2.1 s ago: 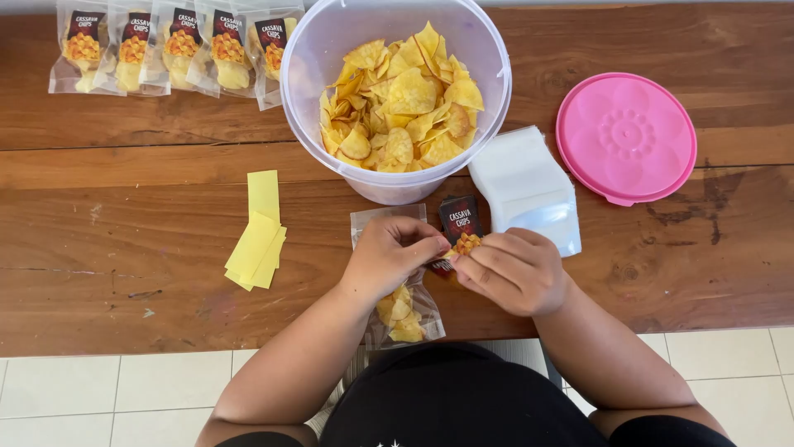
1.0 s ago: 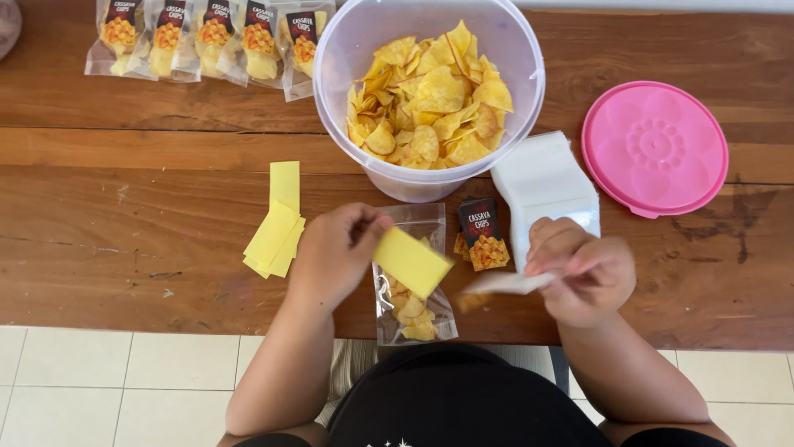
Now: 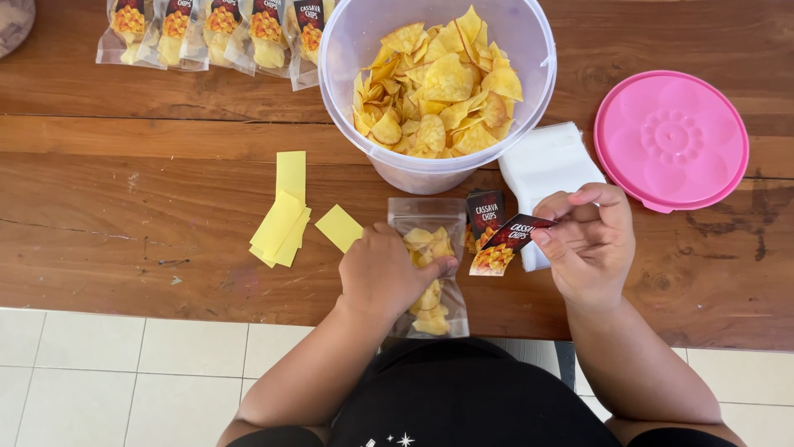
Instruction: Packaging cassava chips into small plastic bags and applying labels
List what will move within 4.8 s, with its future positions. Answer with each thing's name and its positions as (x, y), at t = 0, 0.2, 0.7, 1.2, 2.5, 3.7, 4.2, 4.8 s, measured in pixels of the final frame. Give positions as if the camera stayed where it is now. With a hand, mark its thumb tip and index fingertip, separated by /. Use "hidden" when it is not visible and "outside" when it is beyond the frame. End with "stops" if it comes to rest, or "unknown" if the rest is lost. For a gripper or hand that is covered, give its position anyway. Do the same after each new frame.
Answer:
small clear bag of chips: (429, 267) (432, 264) (444, 258) (459, 239) (458, 223) (457, 222) (443, 196) (441, 197)
cassava chips label: (506, 245) (513, 243) (534, 245) (506, 278) (474, 273) (462, 271) (452, 263) (455, 261)
left hand: (454, 261)/(387, 245) (445, 268)/(393, 245) (397, 299)/(429, 244) (435, 264)/(447, 224) (439, 282)/(455, 219) (441, 248)/(455, 226) (414, 234)/(454, 225) (411, 228)/(458, 222)
right hand: (538, 228)/(581, 201) (541, 226)/(585, 201) (567, 226)/(615, 194) (521, 253)/(552, 199) (485, 251)/(537, 172) (472, 263)/(496, 216) (471, 306)/(461, 224) (453, 340)/(429, 247)

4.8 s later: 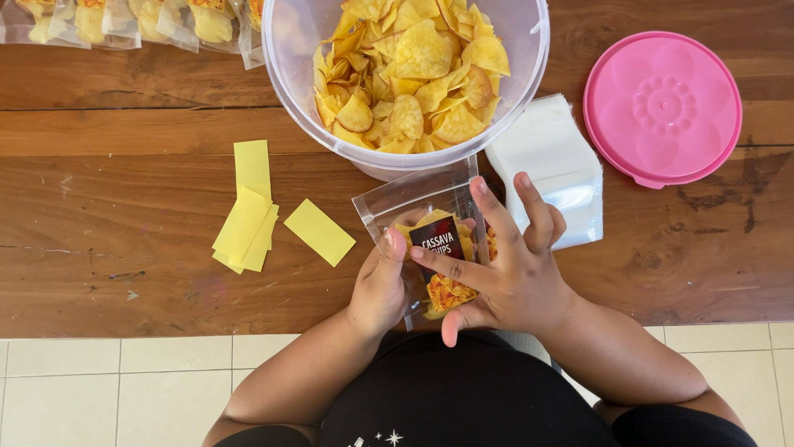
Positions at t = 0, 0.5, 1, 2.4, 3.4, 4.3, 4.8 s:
small clear bag of chips: (428, 240) (421, 246) (425, 246) (427, 255) (422, 253) (448, 242) (452, 239)
left hand: (392, 230)/(445, 217) (399, 243)/(429, 214) (404, 232)/(443, 218) (382, 221)/(450, 218) (446, 286)/(440, 216) (442, 277)/(437, 201) (447, 271)/(439, 200)
right hand: (445, 351)/(414, 249) (485, 346)/(449, 232) (472, 374)/(418, 262) (495, 380)/(428, 280) (510, 378)/(448, 274) (467, 280)/(496, 181) (456, 268)/(464, 201)

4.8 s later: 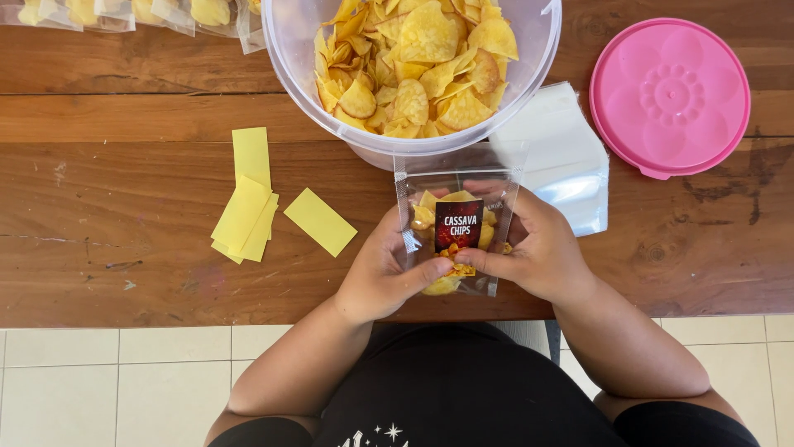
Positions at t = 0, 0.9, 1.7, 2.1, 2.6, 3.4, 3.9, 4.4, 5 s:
small clear bag of chips: (455, 223) (452, 230) (64, 123) outside outside outside stops
cassava chips label: (458, 238) (457, 243) (58, 122) outside outside outside stops
cassava chips label: (496, 222) (496, 222) (496, 222) (496, 222) (496, 222) (496, 222) (463, 213) (454, 214) (446, 243)
pile of cassava chips labels: hidden hidden hidden hidden hidden (478, 213) (487, 233) (492, 234) (475, 195)
left hand: (448, 259)/(441, 187) (462, 285)/(448, 194) (66, 214)/(29, 148) (39, 10)/outside (10, 11)/outside (499, 226)/(448, 230) (455, 210)/(444, 207) (441, 204)/(448, 192) (477, 230)/(465, 229)
right hand: (458, 256)/(466, 188) (468, 290)/(480, 157) (168, 162)/(190, 136) (59, 37)/outside (54, 107)/(46, 65) (541, 231)/(551, 218) (506, 244)/(510, 229) (505, 199)/(495, 187) (482, 228)/(473, 228)

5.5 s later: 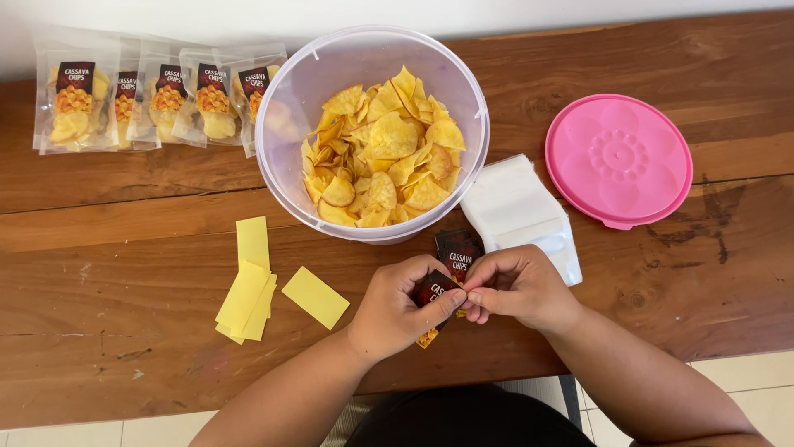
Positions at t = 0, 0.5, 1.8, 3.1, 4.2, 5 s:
yellow backing paper: (315, 297) (315, 297) (315, 297) (315, 297) (315, 297) (278, 282)
cassava chips label: (434, 304) (431, 304) (434, 307) (442, 303) (209, 315) (224, 326)
yellow backing paper: hidden hidden hidden hidden (360, 311) (291, 281)
left hand: (460, 288)/(454, 285) (459, 287)/(453, 284) (462, 296)/(458, 288) (470, 303)/(466, 290) (175, 332)/(169, 342) (190, 341)/(187, 350)
right hand: (467, 299)/(467, 294) (467, 300)/(467, 295) (477, 307)/(470, 305) (471, 313)/(472, 311) (387, 312)/(392, 310) (296, 316)/(302, 272)

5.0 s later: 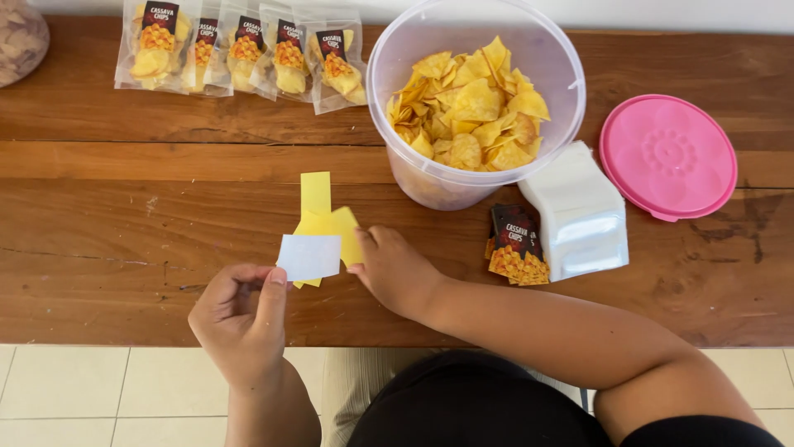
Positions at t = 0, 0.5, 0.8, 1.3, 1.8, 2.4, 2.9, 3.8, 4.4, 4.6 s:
cassava chips label: (309, 257) (535, 263) (701, 198) (635, 206) (598, 229) (636, 233) (671, 236) (720, 231) (780, 234) outside
stack of empty plastic bags: (577, 212) (577, 212) (577, 212) (577, 212) (583, 200) (601, 219) (601, 214) (603, 213) (596, 205) (596, 205)
single empty clear plastic bag: hidden hidden hidden hidden hidden hidden hidden (602, 182) (669, 154) (711, 155)
left hand: (276, 267)/(273, 275) (506, 264)/(498, 280) (626, 243)/(589, 226) (586, 238)/(562, 193) (575, 229)/(560, 196) (616, 211)/(579, 207) (575, 192)/(546, 167) (559, 189)/(560, 195) (630, 203)/(599, 206) (649, 208)/(595, 219)
right hand: (350, 269)/(357, 230) (529, 273)/(543, 267) (719, 211)/(719, 225) (637, 198)/(641, 194) (594, 229)/(592, 222) (602, 257)/(594, 262) (683, 233)/(686, 230) (734, 225)/(732, 216) outside/(792, 215) outside

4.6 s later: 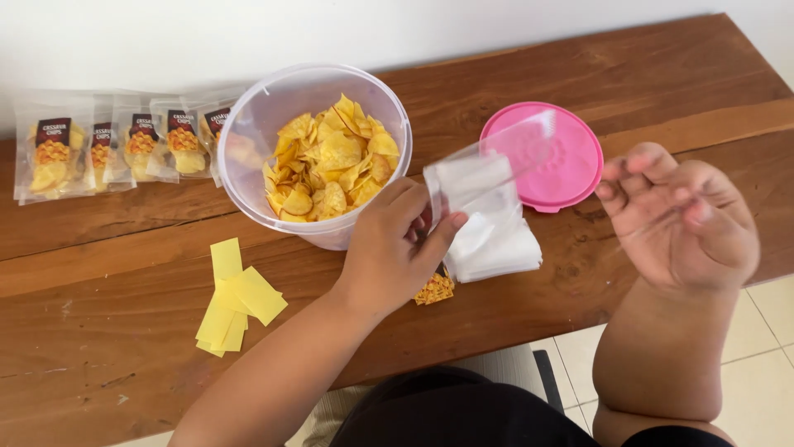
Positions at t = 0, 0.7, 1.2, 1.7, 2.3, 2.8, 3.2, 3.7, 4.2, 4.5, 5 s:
cassava chips label: (676, 214) (447, 265) (436, 293) (482, 317) (443, 309) (425, 295) (427, 277) (426, 274) (425, 274) (423, 279) (420, 282)
single empty clear plastic bag: (490, 161) (381, 213) (317, 246) (440, 348) (404, 250) (391, 243) (391, 242) (390, 243) (391, 243) (394, 252) (393, 261)
left hand: (460, 215)/(421, 234) (357, 239)/(379, 242) (315, 297)/(280, 259) (289, 298)/(383, 230) (387, 255)/(411, 233) (371, 249)/(405, 233) (373, 254)/(409, 238) (376, 259)/(400, 230) (379, 260)/(404, 232) (391, 269)/(401, 240) (404, 266)/(408, 242)
right hand: (684, 208)/(674, 200) (455, 254)/(451, 246) (448, 282)/(438, 273) (472, 326)/(485, 315) (452, 312)/(461, 304) (430, 292)/(439, 218) (435, 274)/(478, 252) (430, 268)/(473, 248) (428, 267)/(469, 245) (423, 271)/(460, 260) (419, 273)/(442, 272)

